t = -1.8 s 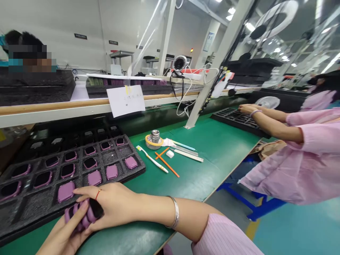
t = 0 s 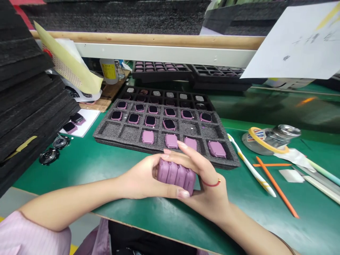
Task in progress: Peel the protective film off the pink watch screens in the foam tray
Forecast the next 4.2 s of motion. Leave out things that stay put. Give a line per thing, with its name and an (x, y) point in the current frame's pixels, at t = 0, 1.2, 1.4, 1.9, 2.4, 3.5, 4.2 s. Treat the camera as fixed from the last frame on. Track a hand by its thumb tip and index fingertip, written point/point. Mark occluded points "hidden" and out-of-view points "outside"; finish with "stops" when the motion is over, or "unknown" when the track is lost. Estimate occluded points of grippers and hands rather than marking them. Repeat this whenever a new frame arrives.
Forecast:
pink smartwatch body: (189, 181) (196, 184) (197, 183) (191, 182) (184, 182) (178, 181) (159, 161)
pink smartwatch body: (181, 177) (186, 180) (187, 180) (182, 179) (175, 178) (170, 174) (150, 161)
pink smartwatch body: (172, 174) (176, 177) (177, 175) (173, 175) (166, 175) (163, 170) (145, 161)
pink smartwatch body: (163, 171) (166, 175) (167, 172) (164, 171) (157, 172) (156, 167) (142, 158)
left hand: (195, 200)/(193, 177) (199, 209)/(194, 176) (189, 191)/(188, 170) (185, 179)/(180, 171) (194, 200)/(183, 164) (188, 177)/(183, 164) (160, 159)/(161, 152)
right hand: (164, 184)/(177, 146) (162, 190)/(185, 137) (164, 187)/(189, 133) (162, 185)/(178, 141) (160, 192)/(180, 142) (159, 183)/(172, 139) (218, 128)/(207, 136)

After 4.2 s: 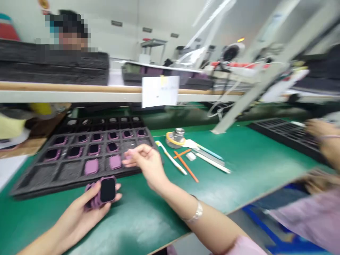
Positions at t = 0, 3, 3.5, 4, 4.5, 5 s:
pink smartwatch body: (107, 190) hidden hidden (108, 185) (114, 184) (113, 187)
pink smartwatch body: (98, 194) hidden hidden (97, 189) (104, 190) (102, 191)
pink smartwatch body: (92, 196) hidden hidden hidden (98, 191) (96, 192)
right hand: (127, 150)/(130, 155) (128, 150)/(131, 145) (123, 158)/(125, 152) (109, 204)/(108, 174) (112, 196)/(109, 172) (113, 200)/(105, 173)

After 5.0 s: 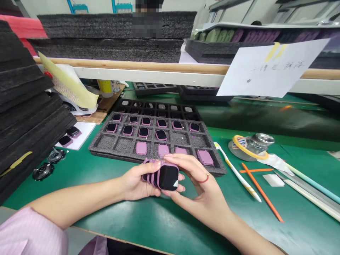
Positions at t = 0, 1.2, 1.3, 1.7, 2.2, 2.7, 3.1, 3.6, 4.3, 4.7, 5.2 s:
pink smartwatch body: (168, 177) (168, 177) (167, 177) (170, 179) (169, 179) (167, 175) (167, 176) (168, 174) (198, 137) (199, 140) (199, 140)
pink smartwatch body: (156, 176) (156, 176) (155, 175) (159, 177) (158, 177) (156, 174) (156, 175) (156, 173) (159, 175) (163, 172) (164, 177)
pink smartwatch body: (145, 172) (145, 172) (144, 171) (148, 172) (147, 173) (145, 171) (144, 171) (146, 170) (145, 170) (146, 174) (147, 179)
clear protective film: hidden (178, 159) (184, 145) (183, 142) (182, 138) (179, 159) (168, 174) hidden hidden hidden hidden
left hand: (159, 161)/(178, 176) (159, 161)/(174, 166) (159, 161)/(174, 166) (163, 165)/(175, 169) (162, 163)/(176, 170) (159, 160)/(172, 167) (159, 162)/(168, 167) (164, 160)/(172, 169) (168, 171)/(167, 168) (162, 155)/(170, 167) (162, 156)/(170, 173)
right hand: (164, 188)/(165, 161) (200, 168)/(196, 153) (199, 163)/(198, 147) (166, 175)/(167, 167) (198, 151)/(199, 143) (191, 175)/(187, 163) (192, 197)/(168, 186) (162, 185)/(164, 161) (193, 144)/(194, 132) (180, 165)/(181, 150) (170, 171)/(172, 174)

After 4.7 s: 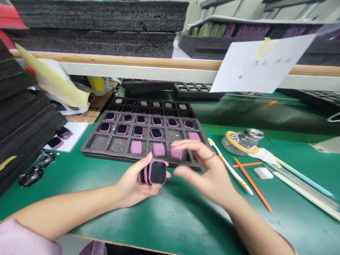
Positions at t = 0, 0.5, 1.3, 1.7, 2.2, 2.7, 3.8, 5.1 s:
pink smartwatch body: (158, 172) (158, 177) (156, 176) (155, 175) (154, 176) (158, 176) (182, 132) (175, 137)
pink smartwatch body: (146, 173) (148, 178) (145, 176) (146, 176) (147, 177) (145, 178) (150, 182) (156, 174)
pink smartwatch body: (141, 175) (142, 180) (139, 179) (139, 179) (141, 180) (139, 180) (143, 187) (144, 179)
left hand: (156, 154)/(165, 166) (157, 156)/(165, 172) (153, 156)/(166, 170) (153, 155)/(167, 171) (157, 159)/(163, 176) (154, 156)/(167, 170) (161, 172)/(159, 186) (155, 154)/(164, 170)
right hand: (175, 164)/(176, 148) (165, 170)/(167, 173) (154, 191)/(156, 159) (180, 191)/(165, 183) (154, 190)/(152, 164) (157, 186)/(157, 161) (164, 154)/(166, 140) (162, 176)/(164, 178)

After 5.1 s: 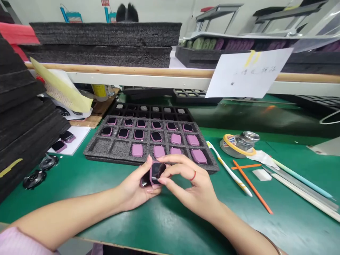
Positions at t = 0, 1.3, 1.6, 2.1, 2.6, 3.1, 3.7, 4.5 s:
clear protective film: hidden (158, 151) (174, 151) (169, 148) hidden hidden (161, 177) hidden
left hand: (155, 155)/(164, 171) (157, 159)/(172, 173) (155, 158)/(171, 173) (154, 157)/(169, 173) (159, 160)/(169, 169) (156, 158)/(173, 173) (153, 157)/(169, 171) (153, 154)/(169, 173)
right hand: (162, 176)/(165, 178) (171, 177)/(172, 147) (188, 169)/(182, 155) (180, 171)/(166, 157) (158, 187)/(151, 164) (168, 177)/(169, 143) (182, 191)/(164, 185) (156, 189)/(159, 163)

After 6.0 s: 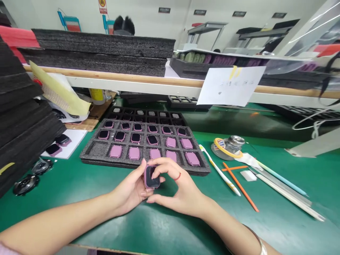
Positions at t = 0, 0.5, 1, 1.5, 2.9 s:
pink smartwatch body: (152, 176) (154, 180) (152, 182) (152, 181) (111, 151)
clear protective film: hidden (165, 169) (159, 174) (154, 179) hidden
left hand: (149, 158)/(158, 172) (149, 160)/(163, 175) (145, 159)/(163, 175) (145, 160)/(161, 176) (113, 144)/(115, 145)
right hand: (148, 195)/(153, 178) (168, 166)/(169, 171) (148, 196)/(150, 167) (174, 197)/(156, 190) (150, 167)/(147, 147)

